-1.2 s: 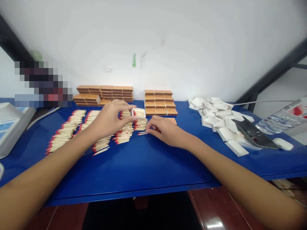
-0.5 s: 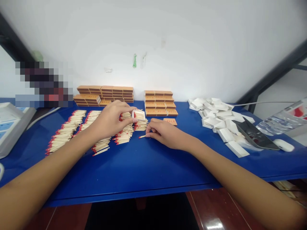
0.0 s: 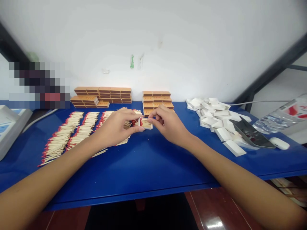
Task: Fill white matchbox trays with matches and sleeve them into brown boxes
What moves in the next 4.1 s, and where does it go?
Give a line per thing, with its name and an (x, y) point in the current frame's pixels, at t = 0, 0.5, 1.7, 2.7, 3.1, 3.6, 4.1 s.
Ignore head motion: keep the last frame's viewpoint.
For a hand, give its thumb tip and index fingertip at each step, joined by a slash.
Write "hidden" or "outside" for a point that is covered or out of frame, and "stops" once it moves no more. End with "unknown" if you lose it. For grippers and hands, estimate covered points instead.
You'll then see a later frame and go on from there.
white matchbox tray: (146, 123) (142, 119) (135, 113) (135, 114) (135, 115) (135, 115) (142, 120)
small bunch of red-tipped matches: hidden hidden hidden (145, 131) (144, 138) (143, 139) (147, 121)
left hand: (146, 129)/(145, 123) (144, 125)/(142, 116) (138, 118)/(134, 109) (137, 119)/(134, 110) (137, 120)/(134, 110) (137, 120)/(134, 112) (144, 126)/(141, 116)
right hand: (150, 119)/(151, 121) (149, 120)/(149, 121) (146, 128)/(146, 128) (149, 128)/(152, 131) (148, 136)/(150, 137) (148, 138)/(150, 140) (150, 121)/(152, 123)

